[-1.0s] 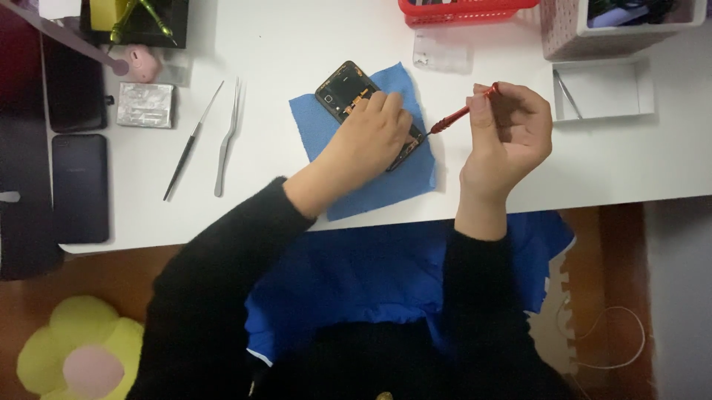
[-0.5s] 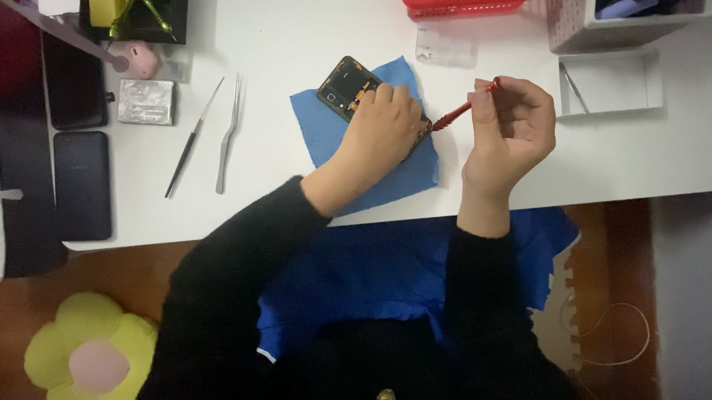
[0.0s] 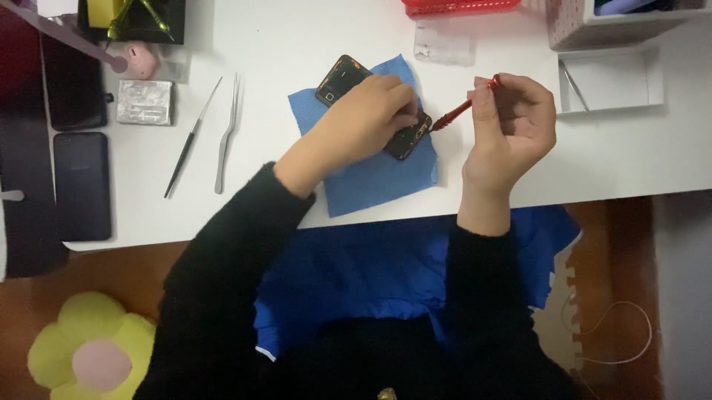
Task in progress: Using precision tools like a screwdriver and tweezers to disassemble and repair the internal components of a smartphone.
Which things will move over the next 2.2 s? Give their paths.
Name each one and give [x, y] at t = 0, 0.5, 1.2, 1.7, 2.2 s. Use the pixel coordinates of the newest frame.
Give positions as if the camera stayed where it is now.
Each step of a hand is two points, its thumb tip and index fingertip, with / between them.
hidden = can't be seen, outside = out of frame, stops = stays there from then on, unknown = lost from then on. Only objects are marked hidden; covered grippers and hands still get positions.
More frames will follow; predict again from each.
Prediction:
red precision screwdriver: [463, 107] [461, 108] [466, 107] [443, 109] [443, 108]
left hand: [412, 118]/[405, 118] [410, 112]/[402, 119] [417, 32]/[417, 44] [401, 116]/[405, 116] [404, 121]/[414, 123]
right hand: [478, 85]/[501, 80] [476, 86]/[497, 80] [482, 84]/[503, 76] [450, 94]/[471, 89] [450, 92]/[472, 87]

